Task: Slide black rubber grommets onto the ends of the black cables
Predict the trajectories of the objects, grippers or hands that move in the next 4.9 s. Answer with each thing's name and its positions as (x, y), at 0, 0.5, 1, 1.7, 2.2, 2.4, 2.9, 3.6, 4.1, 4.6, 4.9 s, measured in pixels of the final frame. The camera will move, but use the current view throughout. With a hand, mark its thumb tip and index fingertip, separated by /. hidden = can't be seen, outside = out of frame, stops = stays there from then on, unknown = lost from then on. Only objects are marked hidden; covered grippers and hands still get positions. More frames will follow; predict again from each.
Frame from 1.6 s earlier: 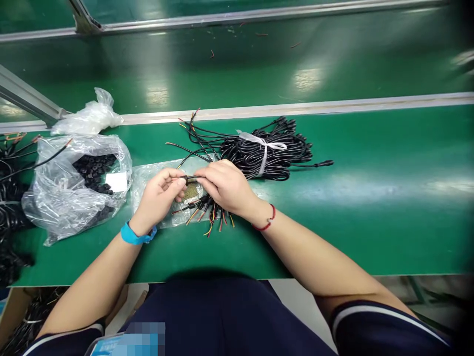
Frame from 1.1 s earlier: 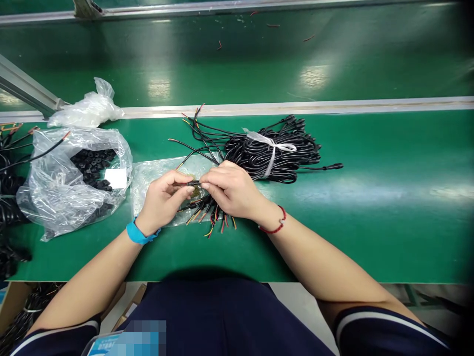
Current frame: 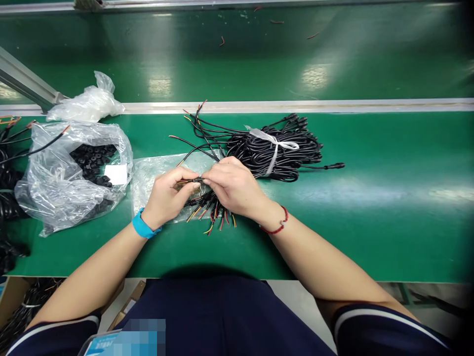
black cable with stripped wires: (205, 179) (206, 177) (205, 183) (205, 198) hidden hidden hidden hidden hidden hidden hidden
black rubber grommet: (199, 179) (197, 177) (200, 183) (200, 201) hidden hidden hidden hidden hidden hidden hidden
black cable with stripped wires: hidden hidden hidden hidden hidden hidden (199, 177) (202, 197) (205, 170) (193, 183) (198, 186)
flat clear plastic bag with yellow pad: (175, 187) (175, 187) (175, 187) (175, 187) (175, 187) (175, 187) (175, 187) (175, 207) (174, 191) stops
left hand: (200, 185)/(199, 181) (196, 182)/(196, 177) (201, 186)/(202, 182) (203, 208)/(209, 198) (205, 217)/(216, 211) (147, 172)/(153, 166) (109, 178)/(111, 176) (162, 192)/(170, 188) (160, 170)/(166, 167) (159, 162)/(160, 159) (160, 167)/(161, 162)
right hand: (206, 178)/(203, 185) (207, 177)/(200, 177) (207, 180)/(205, 189) (232, 183)/(212, 174) (210, 154)/(211, 158) (208, 157)/(207, 155) (205, 180)/(200, 178) (209, 199)/(201, 192) (213, 183)/(203, 166) (205, 189)/(192, 183) (205, 188)/(199, 189)

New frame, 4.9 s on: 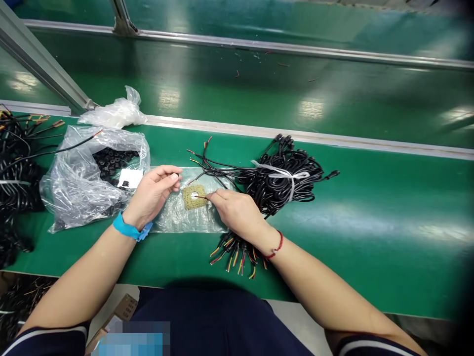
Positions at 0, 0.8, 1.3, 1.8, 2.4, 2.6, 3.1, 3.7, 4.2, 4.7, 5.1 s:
black cable with stripped wires: (208, 198) (215, 195) (213, 196) (215, 194) (215, 195) (215, 195) (216, 195) (218, 202) (218, 205) (218, 206) (218, 198)
black rubber grommet: hidden (193, 188) (195, 190) (196, 192) (196, 195) (196, 197) (197, 196) (205, 198) (208, 202) (211, 205) (208, 196)
left hand: (179, 176)/(180, 172) (194, 189)/(196, 184) (196, 191)/(198, 186) (195, 193)/(199, 188) (202, 200)/(200, 191) (202, 203)/(198, 196) (201, 202)/(204, 196) (207, 199)/(205, 196) (209, 206)/(206, 200) (209, 210)/(210, 205) (209, 203)/(207, 197)
right hand: (215, 201)/(209, 201) (221, 196)/(216, 198) (219, 197)/(215, 200) (223, 194)/(218, 197) (220, 196)/(216, 198) (220, 197)/(216, 199) (222, 197)/(218, 198) (221, 205)/(214, 203) (220, 203)/(218, 211) (218, 204)/(219, 213) (217, 200)/(212, 201)

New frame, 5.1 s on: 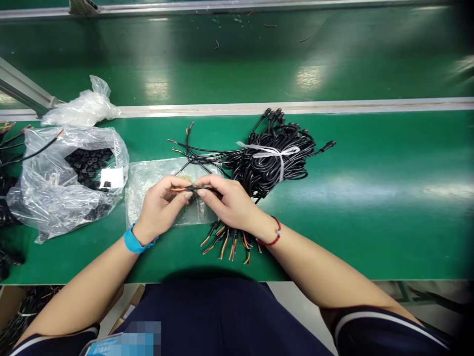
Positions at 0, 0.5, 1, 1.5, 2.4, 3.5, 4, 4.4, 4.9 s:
black rubber grommet: (190, 188) (194, 195) (193, 191) (195, 197) hidden hidden hidden hidden hidden
black cable with stripped wires: hidden hidden hidden hidden (198, 162) (195, 190) (198, 190) stops
left hand: (191, 195)/(190, 189) (193, 200)/(194, 195) (191, 195)/(191, 190) (196, 201)/(196, 196) (100, 168)/(107, 163) (171, 196)/(176, 192) (173, 188)/(175, 180) (174, 190)/(177, 181) (175, 194)/(179, 185)
right hand: (200, 191)/(195, 192) (202, 193)/(202, 201) (204, 190)/(202, 198) (203, 197)/(202, 205) (209, 172)/(207, 172) (203, 191)/(202, 194) stops

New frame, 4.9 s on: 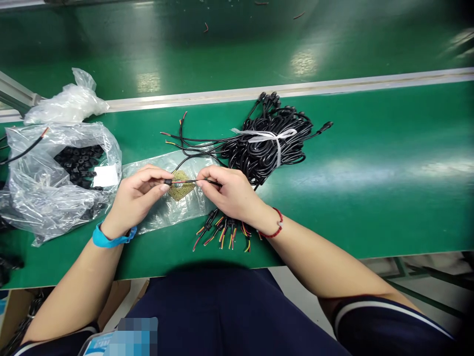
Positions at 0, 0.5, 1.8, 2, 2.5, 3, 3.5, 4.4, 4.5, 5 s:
black cable with stripped wires: (195, 180) (199, 184) (197, 189) (199, 189) (201, 188) (201, 182) (202, 190) stops
black rubber grommet: (168, 182) (187, 187) (188, 189) (190, 189) (195, 189) (189, 183) (193, 190) stops
left hand: (170, 187)/(174, 177) (185, 184)/(185, 187) (190, 194)/(187, 188) (194, 194)/(188, 189) (198, 194)/(195, 188) (190, 188)/(186, 179) (192, 198)/(190, 192) (198, 196)/(197, 194) (197, 194)/(195, 190) (198, 198)/(194, 193)
right hand: (201, 182)/(199, 187) (200, 187)/(197, 188) (200, 189)/(200, 193) (202, 188)/(202, 192) (200, 188)/(201, 193) (203, 185)/(200, 186) (203, 190)/(205, 196) (203, 191)/(204, 197) (202, 188)/(202, 194) (204, 189)/(205, 197)

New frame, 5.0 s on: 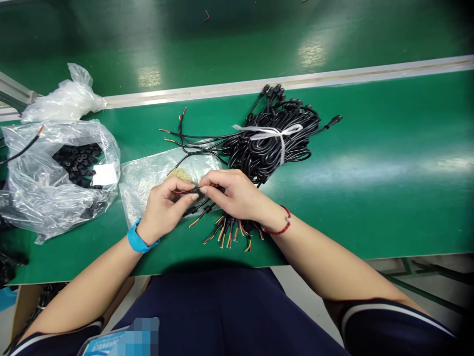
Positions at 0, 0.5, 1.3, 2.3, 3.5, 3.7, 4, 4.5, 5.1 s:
black cable with stripped wires: hidden hidden (190, 154) (193, 180) (198, 177) (198, 175) (198, 174) (198, 178) (199, 181)
black rubber grommet: hidden hidden hidden (157, 175) (172, 177) (172, 178) (172, 179) (172, 178) (177, 182)
left hand: (197, 197)/(193, 192) (192, 203)/(192, 186) (114, 178)/(122, 175) (159, 177)/(162, 170) (174, 178)/(175, 173) (173, 179)/(174, 174) (173, 181)/(175, 175) (174, 181)/(174, 174) (183, 188)/(182, 179)
right hand: (203, 188)/(204, 196) (206, 193)/(204, 199) (193, 155)/(198, 157) (201, 182)/(195, 183) (204, 179)/(200, 180) (205, 178)/(200, 180) (205, 177)/(200, 179) (204, 178)/(199, 181) (206, 182)/(199, 184)

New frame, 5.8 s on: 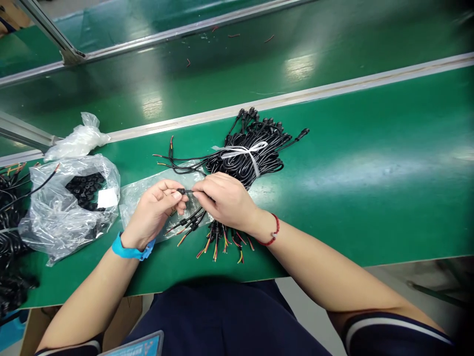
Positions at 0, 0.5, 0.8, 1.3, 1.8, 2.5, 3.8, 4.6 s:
black cable with stripped wires: (193, 191) (190, 195) (192, 197) (187, 191) (192, 197) (191, 196) (203, 205) hidden
black rubber grommet: (181, 191) (181, 196) (186, 198) (178, 194) (186, 198) (184, 197) (199, 210) hidden
left hand: (184, 193)/(181, 189) (183, 202)/(181, 195) (187, 204)/(186, 198) (181, 198)/(178, 192) (184, 204)/(185, 198) (185, 203)/(185, 196) (200, 218)/(195, 218) (95, 196)/(96, 189)
right hand: (195, 192)/(193, 194) (194, 195)/(195, 200) (192, 196)/(193, 203) (192, 194)/(188, 193) (194, 197)/(193, 203) (193, 195)/(191, 200) (198, 190)/(190, 192) (187, 186)/(184, 184)

